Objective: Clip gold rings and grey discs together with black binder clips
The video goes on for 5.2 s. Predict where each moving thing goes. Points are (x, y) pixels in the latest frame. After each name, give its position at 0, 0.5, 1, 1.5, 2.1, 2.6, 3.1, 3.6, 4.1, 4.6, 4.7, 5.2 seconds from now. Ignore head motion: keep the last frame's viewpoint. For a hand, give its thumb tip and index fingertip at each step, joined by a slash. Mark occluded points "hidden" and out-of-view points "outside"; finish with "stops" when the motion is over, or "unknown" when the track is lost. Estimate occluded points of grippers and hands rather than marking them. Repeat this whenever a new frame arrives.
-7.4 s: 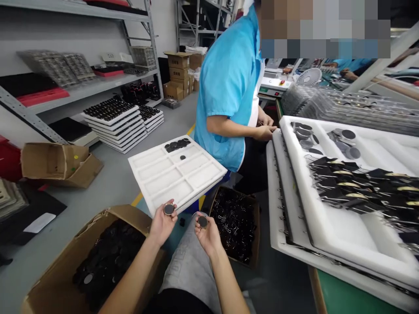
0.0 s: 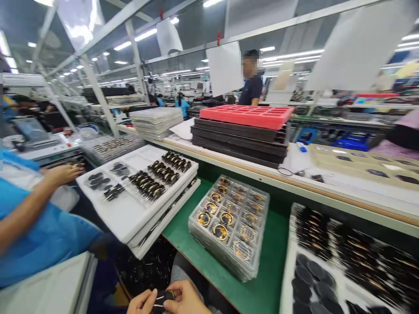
gold ring with dark disc: (166, 299) (154, 303) (159, 294) (161, 291) (157, 300) hidden hidden hidden hidden hidden hidden outside
gold ring with dark disc: hidden (117, 196) (117, 196) (117, 196) (145, 300) outside outside outside outside (154, 305) (155, 303) outside
black binder clip: (157, 302) outside hidden hidden hidden hidden hidden hidden hidden hidden hidden hidden
right hand: (160, 311)/(169, 291) (150, 301)/(154, 301) (153, 294)/(155, 293) (156, 289)/(157, 289) (139, 311)/outside outside outside outside outside (149, 307)/(159, 311) (150, 301)/(158, 306) outside

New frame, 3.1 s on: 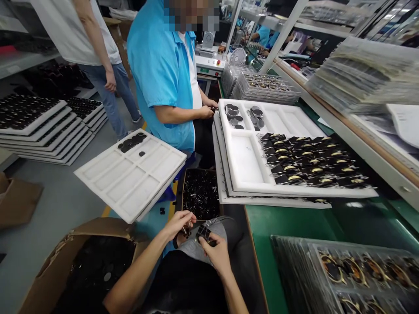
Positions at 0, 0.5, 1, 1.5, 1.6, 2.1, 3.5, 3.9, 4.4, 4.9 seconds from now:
gold ring with dark disc: hidden hidden hidden hidden hidden (178, 257) hidden hidden (222, 269) outside
gold ring with dark disc: (204, 234) (202, 238) (211, 233) (214, 231) (215, 230) (171, 248) outside outside (219, 231) outside
left hand: (195, 212)/(196, 219) (209, 220)/(203, 228) (197, 194)/(199, 202) (208, 190)/(209, 192) (210, 194)/(212, 198) (168, 240)/(176, 236) outside outside (232, 244)/(230, 229) outside
right hand: (199, 237)/(202, 245) (196, 244)/(200, 250) (208, 231)/(208, 239) (212, 228)/(211, 234) (215, 227)/(213, 231) (168, 242)/(172, 246) (33, 311)/(13, 309) (56, 293)/(45, 289) (218, 265)/(216, 253) outside

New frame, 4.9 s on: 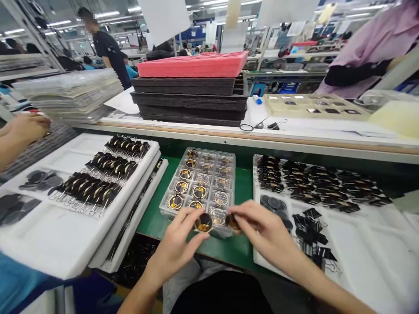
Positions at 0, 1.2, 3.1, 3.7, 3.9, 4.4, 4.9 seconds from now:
gold ring with dark disc: hidden (94, 197) (160, 295) (168, 293) (160, 271) (151, 275) (161, 282)
black binder clip: hidden hidden (148, 299) (129, 304) (131, 311) outside hidden
left hand: (204, 233)/(206, 209) (104, 199)/(94, 202) (146, 280)/(147, 296) (125, 286)/(137, 281) (127, 288)/(134, 285) (107, 306)/(115, 294) (103, 203)/(89, 204)

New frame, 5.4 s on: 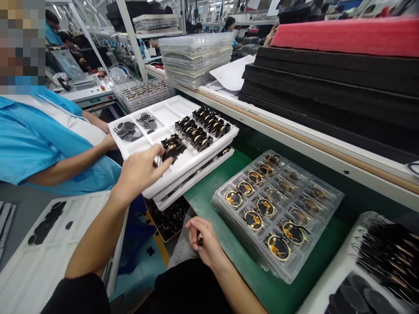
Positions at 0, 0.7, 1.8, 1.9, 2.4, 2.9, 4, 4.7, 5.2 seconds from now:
gold ring with dark disc: (200, 238) hidden hidden hidden (191, 257) (183, 251) outside outside outside
gold ring with dark disc: (172, 154) (182, 221) (177, 260) (180, 254) (184, 245) (170, 235) outside outside (216, 222)
black binder clip: hidden (171, 227) (150, 260) hidden hidden hidden hidden hidden hidden
left hand: (172, 163)/(164, 161) (163, 228)/(167, 228) (154, 241)/(157, 242) (154, 228)/(155, 233) (170, 218)/(177, 218) (165, 238)/(172, 224) outside outside (220, 239)/(224, 215)
right hand: (192, 219)/(187, 224) (181, 220)/(184, 232) (174, 264)/(181, 274) (173, 257)/(178, 268) (178, 241)/(181, 252) (175, 228)/(171, 243) outside outside (283, 313)/(273, 288)

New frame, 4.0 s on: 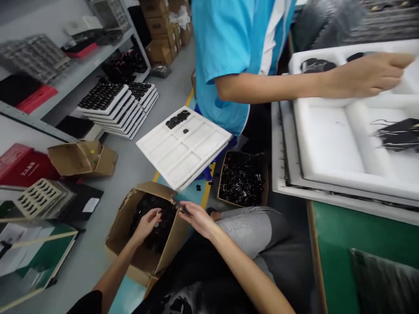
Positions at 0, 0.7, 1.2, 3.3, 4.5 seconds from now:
gold ring with dark disc: (183, 209) (199, 224) hidden hidden hidden
gold ring with dark disc: (157, 215) (172, 203) outside hidden hidden
left hand: (163, 215)/(163, 210) (179, 201)/(174, 199) outside unknown
right hand: (183, 205)/(180, 204) (196, 219)/(195, 219) outside outside (384, 227)/(364, 220)

